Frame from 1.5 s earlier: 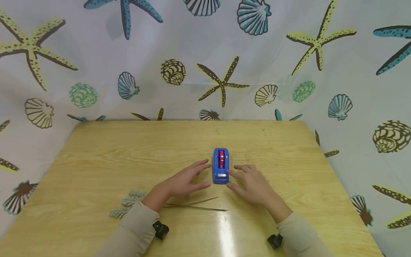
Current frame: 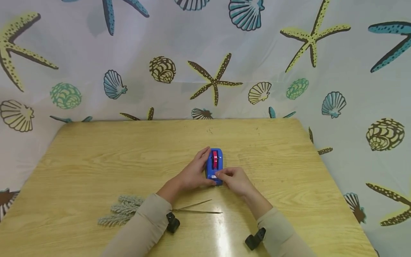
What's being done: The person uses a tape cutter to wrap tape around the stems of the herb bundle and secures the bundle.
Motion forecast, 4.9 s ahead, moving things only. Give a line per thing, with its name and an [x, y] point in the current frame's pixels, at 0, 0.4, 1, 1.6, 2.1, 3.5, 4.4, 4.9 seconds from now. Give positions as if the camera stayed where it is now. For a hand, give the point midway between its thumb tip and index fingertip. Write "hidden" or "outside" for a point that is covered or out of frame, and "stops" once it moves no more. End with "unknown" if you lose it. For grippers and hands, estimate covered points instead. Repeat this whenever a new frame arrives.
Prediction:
gray-green herb bundle with thin stems: [130, 208] [130, 208] [130, 208] [130, 208] [130, 208] [130, 208] [139, 204] [153, 200]
strip of clear tape: hidden [216, 172] [216, 173] [216, 180] [217, 183] [215, 186] [217, 191] [217, 191]
left hand: [202, 161] [202, 161] [202, 161] [203, 161] [204, 161] [180, 182] [179, 199] [192, 195]
right hand: [204, 170] [203, 171] [205, 172] [206, 178] [208, 182] [204, 188] [208, 191] [208, 188]

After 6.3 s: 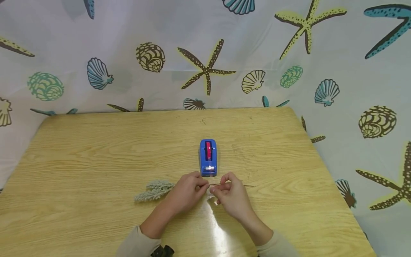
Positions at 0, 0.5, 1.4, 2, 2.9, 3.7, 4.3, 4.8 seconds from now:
strip of clear tape: [211, 186] [212, 185] [211, 182] [211, 181] [211, 180] [211, 179] stops

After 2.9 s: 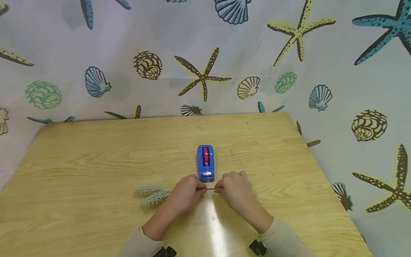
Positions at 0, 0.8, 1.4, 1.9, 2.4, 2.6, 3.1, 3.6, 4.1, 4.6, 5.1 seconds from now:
gray-green herb bundle with thin stems: [157, 195] [156, 200] [160, 191] [157, 198] [158, 195] [158, 192] [158, 190] [158, 192] [157, 190] [160, 186] [157, 192]

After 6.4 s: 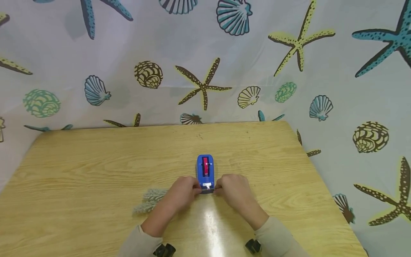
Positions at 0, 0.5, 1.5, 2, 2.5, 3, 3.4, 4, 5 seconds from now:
gray-green herb bundle with thin stems: [153, 199] [156, 192] [157, 192] [155, 195] [156, 197] [169, 194] [173, 193] [171, 193] [152, 199]
left hand: [191, 185] [191, 185] [190, 184] [189, 183] [188, 183] [192, 159] [196, 161] [195, 160] [192, 189]
right hand: [203, 186] [204, 185] [203, 184] [204, 183] [199, 184] [199, 183] [199, 184] [199, 185] [196, 190]

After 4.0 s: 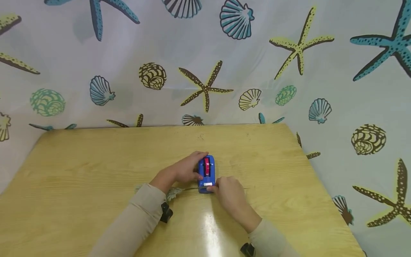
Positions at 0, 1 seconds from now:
gray-green herb bundle with thin stems: [173, 193] [154, 198]
left hand: [196, 161] [194, 189]

